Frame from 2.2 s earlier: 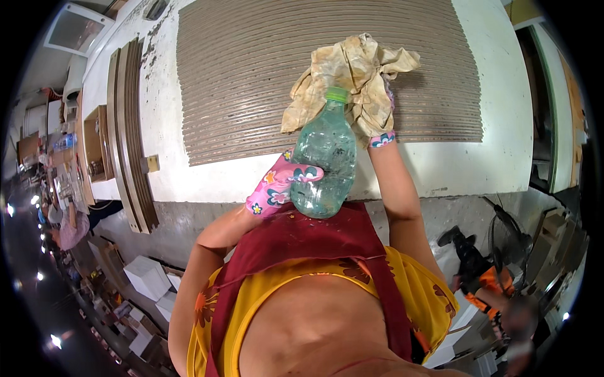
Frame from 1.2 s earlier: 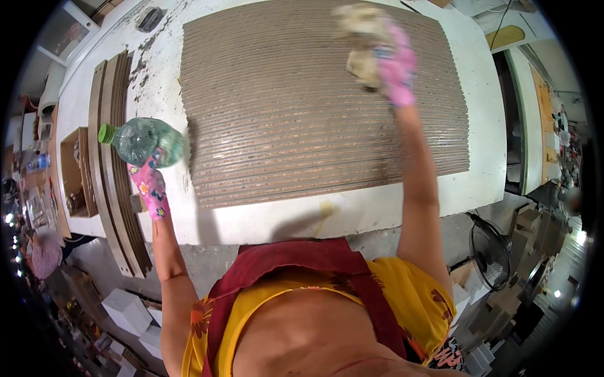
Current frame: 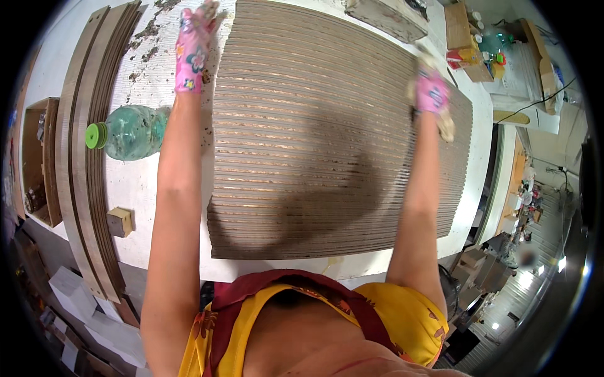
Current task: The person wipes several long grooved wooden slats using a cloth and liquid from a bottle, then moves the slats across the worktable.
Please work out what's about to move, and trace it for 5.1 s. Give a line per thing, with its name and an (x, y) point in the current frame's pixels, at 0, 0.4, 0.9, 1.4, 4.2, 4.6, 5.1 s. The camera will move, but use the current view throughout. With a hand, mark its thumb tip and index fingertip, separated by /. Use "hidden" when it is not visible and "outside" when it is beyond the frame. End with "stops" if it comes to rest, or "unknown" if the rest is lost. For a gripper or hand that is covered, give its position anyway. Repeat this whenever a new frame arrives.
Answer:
stained beige cloth: (429, 94) (338, 33) (253, 18) (313, 21) (430, 74) (282, 20) (260, 55)
left hand: (198, 8)/(220, 1) (211, 7)/(232, 3) (209, 15)/(226, 18) (225, 5)/(240, 4) (215, 5)/(245, 2) (220, 7)/(230, 5) (198, 26)/(235, 18)
right hand: (426, 72)/(432, 75) (336, 33)/(341, 25) (242, 17)/(245, 4) (299, 31)/(302, 22) (428, 73)/(432, 72) (289, 17)/(281, 13) (261, 60)/(263, 50)

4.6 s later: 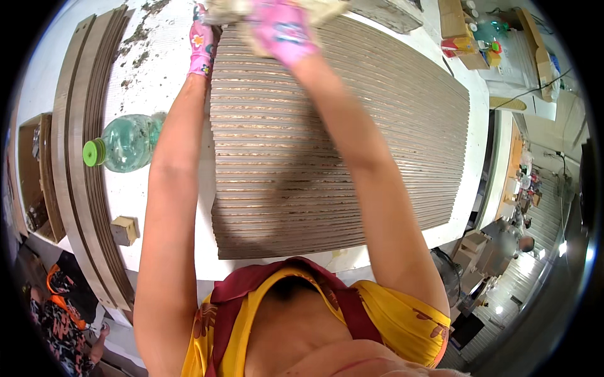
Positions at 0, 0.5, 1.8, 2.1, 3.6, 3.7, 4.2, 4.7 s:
stained beige cloth: (269, 15) (250, 54) (289, 147) (435, 140) (237, 217) (263, 216) (305, 208) (450, 199)
left hand: (202, 7)/(212, 4) (182, 29)/(219, 17) (179, 165)/(197, 137) (197, 217)/(200, 182) (216, 236)/(195, 207) (224, 233)/(200, 201) (228, 233)/(208, 204) (201, 221)/(179, 199)
right hand: (277, 12)/(267, 8) (251, 59)/(252, 48) (305, 167)/(315, 149) (420, 147)/(424, 143) (225, 250)/(213, 234) (264, 243)/(264, 226) (283, 238)/(286, 222) (444, 199)/(447, 200)

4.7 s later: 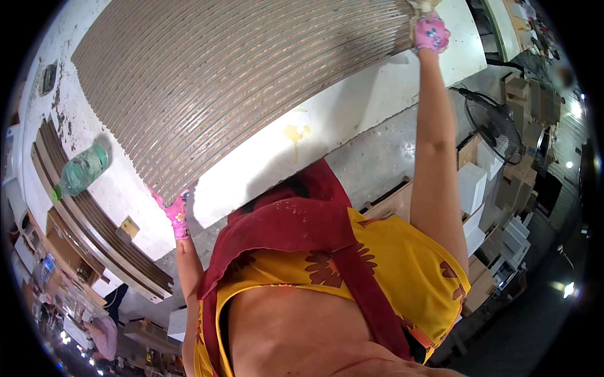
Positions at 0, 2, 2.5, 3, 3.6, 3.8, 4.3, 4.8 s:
stained beige cloth: (424, 14) outside (214, 28) outside outside (111, 91) outside (196, 79)
left hand: (182, 187)/(154, 182) (189, 199)/(174, 193) (190, 200)/(170, 195) (192, 197)/(175, 192) (197, 180)/(171, 169) (192, 176)/(167, 169) (197, 174)/(151, 167) (198, 175)/(151, 170)
right hand: (415, 18)/(422, 18) (347, 2)/outside (254, 17)/(251, 9) outside outside (131, 111)/(126, 106) outside (220, 67)/(220, 57)

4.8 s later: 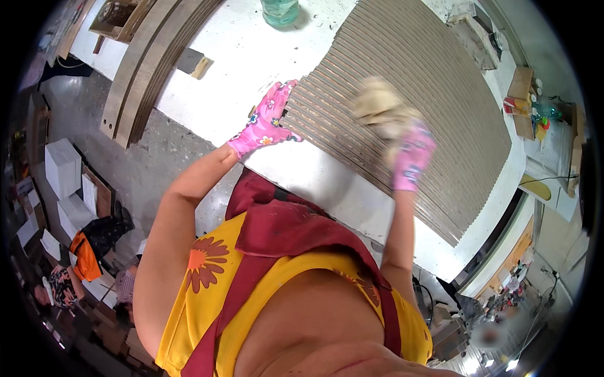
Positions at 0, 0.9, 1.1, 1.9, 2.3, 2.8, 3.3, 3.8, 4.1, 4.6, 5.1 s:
clear green plastic bottle with green cap: (280, 9) (280, 9) (280, 9) (292, 36) (415, 189) (437, 212) (437, 213) (437, 186) (438, 112) (432, 130) (432, 130)
stained beige cloth: (387, 113) (432, 119) (453, 134) (461, 171) (463, 161) (466, 172) (466, 172) (487, 186) (498, 152) (496, 139) (507, 158)
left hand: (300, 135)/(296, 84) (277, 72)/(255, 31) (289, 10)/outside (291, 48)/(281, 14) (409, 200)/(419, 168) (437, 210)/(436, 199) (440, 206)/(436, 200) (426, 188)/(429, 163) (427, 128)/(423, 86) (401, 81)/(419, 47) (414, 9)/outside
right hand: (404, 135)/(408, 130) (417, 112)/(441, 99) (449, 122)/(467, 122) (468, 173)/(468, 159) (468, 163)/(470, 147) (465, 182)/(465, 170) (468, 184)/(467, 174) (492, 188)/(494, 167) (496, 147)/(501, 139) (492, 125)/(492, 127) (509, 150)/(510, 152)

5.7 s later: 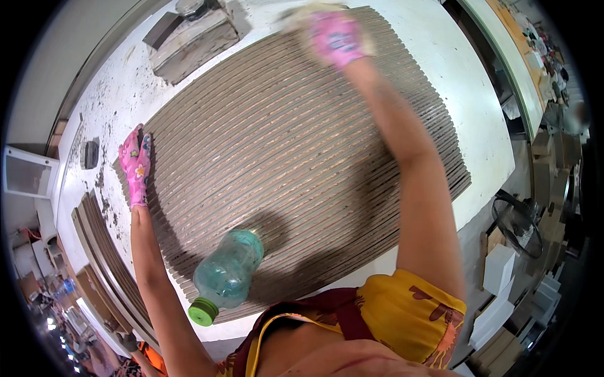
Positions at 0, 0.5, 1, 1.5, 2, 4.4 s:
stained beige cloth: (326, 33) (220, 125) (337, 71) (424, 75) (428, 75) (469, 184)
left hand: (146, 138)/(139, 128) (149, 133)/(142, 122) (151, 131)/(143, 121) (149, 130)/(142, 120) (151, 129)/(143, 119) (229, 314)/(196, 278)
right hand: (301, 30)/(306, 27) (219, 121)/(219, 109) (315, 79)/(322, 80) (400, 63)/(407, 66) (415, 71)/(408, 62) (452, 191)/(444, 181)

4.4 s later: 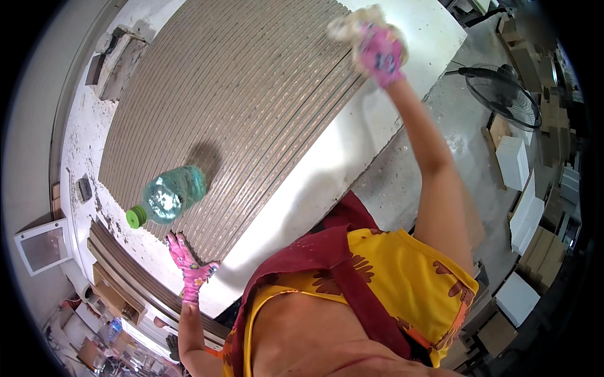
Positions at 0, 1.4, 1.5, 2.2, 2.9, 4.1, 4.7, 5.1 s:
clear green plastic bottle with green cap: (171, 194) (171, 194) (171, 194) (171, 194) (171, 194) (171, 194) (155, 196) (153, 209)
stained beige cloth: (368, 38) (220, 217) (309, 76) (207, 225) (261, 163) (246, 175) (229, 89) (198, 89)
left hand: (221, 263)/(179, 235) (224, 257)/(180, 254) (226, 258)/(182, 260) (226, 253)/(189, 250) (227, 250)/(189, 249) (228, 256)/(192, 249) (163, 210)/(122, 186) (133, 232)/(127, 227)
right hand: (352, 52)/(339, 48) (239, 190)/(223, 197) (294, 101)/(294, 89) (220, 246)/(201, 240) (266, 174)/(252, 165) (263, 181)/(243, 174) (235, 89)/(225, 79) (188, 105)/(184, 111)

